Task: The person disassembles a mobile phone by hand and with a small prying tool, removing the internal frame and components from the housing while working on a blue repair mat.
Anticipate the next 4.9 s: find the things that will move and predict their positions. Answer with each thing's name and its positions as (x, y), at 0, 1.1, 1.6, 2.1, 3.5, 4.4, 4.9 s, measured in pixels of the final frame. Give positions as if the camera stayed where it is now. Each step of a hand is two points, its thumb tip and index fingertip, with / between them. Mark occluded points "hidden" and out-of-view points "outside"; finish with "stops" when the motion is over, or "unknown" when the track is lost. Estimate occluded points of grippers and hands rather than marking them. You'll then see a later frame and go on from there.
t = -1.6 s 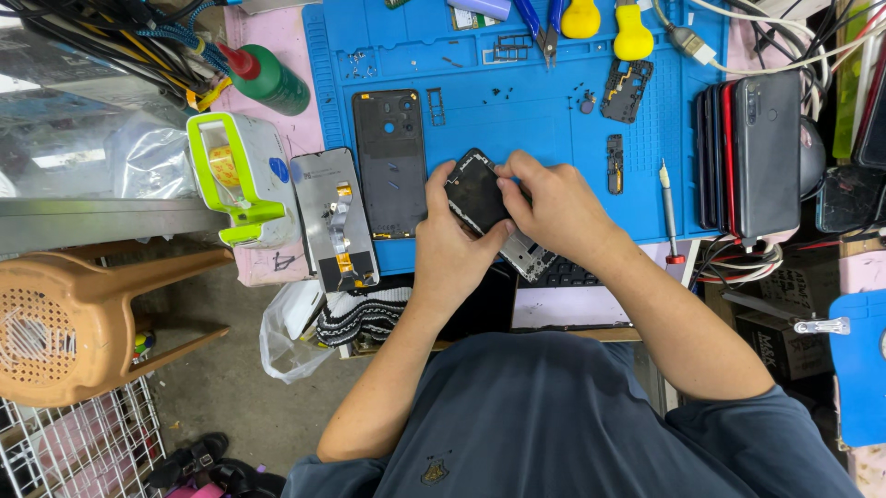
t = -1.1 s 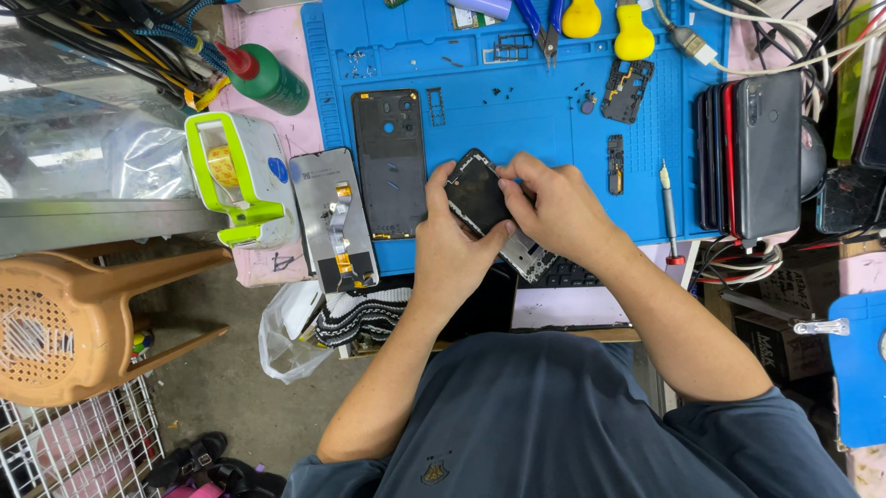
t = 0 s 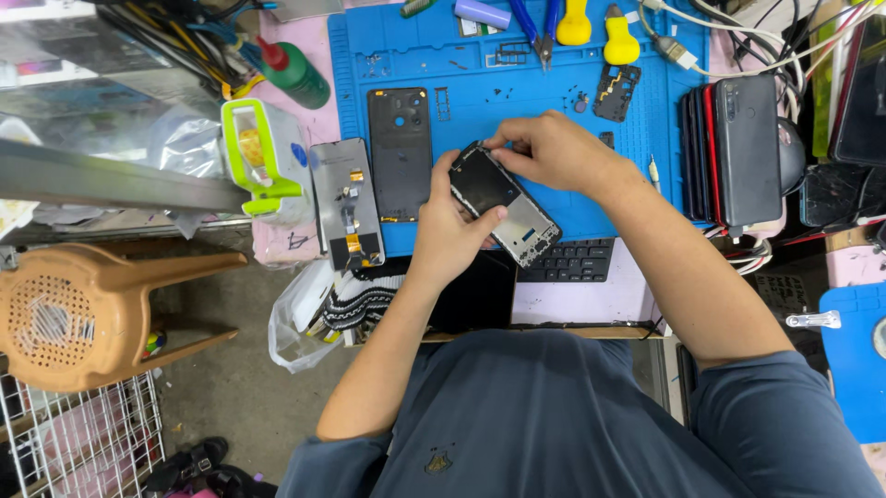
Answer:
black and silver phone frame: (503, 203) (508, 253) (507, 252) (508, 250) (509, 248) (556, 301) (585, 362)
small green-handled prying tool: hidden hidden hidden hidden hidden (665, 261) (713, 317)
left hand: (501, 209)/(459, 151) (508, 227)/(507, 190) (507, 224)/(508, 188) (508, 223)/(507, 187) (507, 225)/(507, 186) (541, 284)/(555, 230) (566, 353)/(581, 295)
right hand: (495, 157)/(491, 146) (569, 232)/(565, 228) (568, 228)/(563, 223) (565, 225)/(561, 217) (568, 225)/(561, 217) (612, 270)/(601, 251) (651, 321)/(639, 304)

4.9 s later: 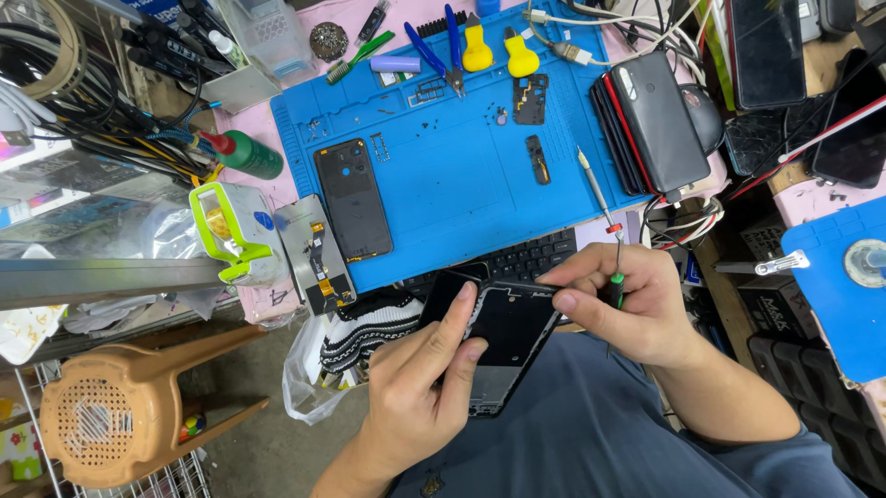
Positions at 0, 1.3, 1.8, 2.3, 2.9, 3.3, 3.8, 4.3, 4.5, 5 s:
black and silver phone frame: (505, 344) (498, 380) (487, 364) (485, 365) (487, 366) (491, 371) (501, 378) stops
small green-handled prying tool: (616, 281) (607, 313) hidden hidden hidden (577, 299) (559, 284) stops
left hand: (480, 338)/(468, 282) (475, 364)/(465, 305) (468, 348)/(455, 293) (467, 351)/(454, 295) (467, 352)/(460, 299) (470, 355)/(460, 299) (481, 361)/(474, 305) (478, 360)/(471, 304) (481, 360)/(477, 304) (482, 365)/(479, 307)
right hand: (567, 298)/(552, 285) (557, 315)/(549, 309) (548, 317)/(536, 278) (549, 325)/(525, 280) (554, 337)/(528, 290) (562, 310)/(546, 275) (542, 317)/(534, 309) (543, 320)/(533, 309) (547, 323)/(541, 312) (545, 323)/(539, 315)

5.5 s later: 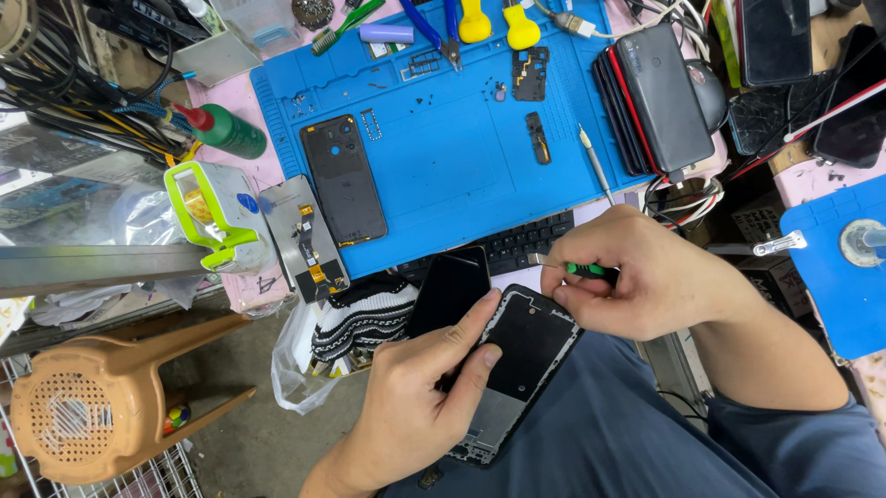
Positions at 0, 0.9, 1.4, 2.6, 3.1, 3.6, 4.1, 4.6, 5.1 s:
black and silver phone frame: (512, 373) (510, 361) (494, 288) (445, 232) (445, 235) (448, 233) (448, 230) stops
small green-handled prying tool: (576, 268) (580, 261) (554, 220) (528, 235) hidden hidden hidden hidden hidden
left hand: (492, 353)/(494, 291) (489, 341)/(491, 281) (479, 333)/(462, 246) (453, 267)/(464, 216) (450, 264)/(464, 218) (446, 267)/(466, 219) (444, 267)/(465, 215) stops
right hand: (569, 298)/(563, 299) (555, 275)/(531, 247) (537, 235)/(534, 237) (509, 229)/(512, 211) (513, 223)/(513, 212) (515, 215)/(506, 204) (516, 210)/(505, 199) (513, 208)/(505, 202) (490, 206)/(478, 200)

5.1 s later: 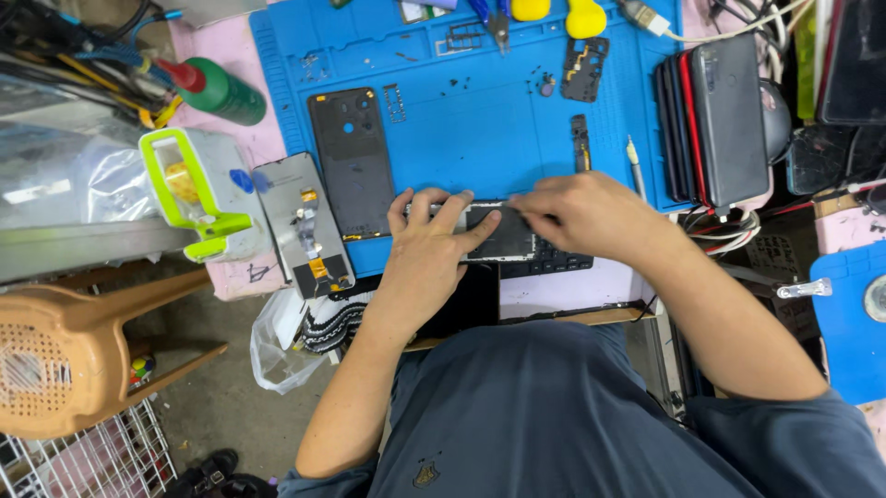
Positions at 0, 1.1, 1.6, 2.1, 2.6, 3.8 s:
black and silver phone frame: (471, 231) (504, 296) (538, 380) (534, 331) (568, 370) (521, 285)
small green-handled prying tool: hidden (605, 262) (682, 370) (656, 335) (631, 329) (621, 251)
left hand: (465, 268)/(498, 218) (485, 320)/(533, 285) (434, 428)/(298, 304) (509, 346)/(469, 281) (538, 376)/(519, 306) (507, 278)/(492, 216)
right hand: (528, 217)/(515, 207) (572, 277)/(577, 268) (637, 371)/(635, 360) (621, 328)/(625, 318) (590, 318)/(613, 318) (591, 251)/(594, 246)

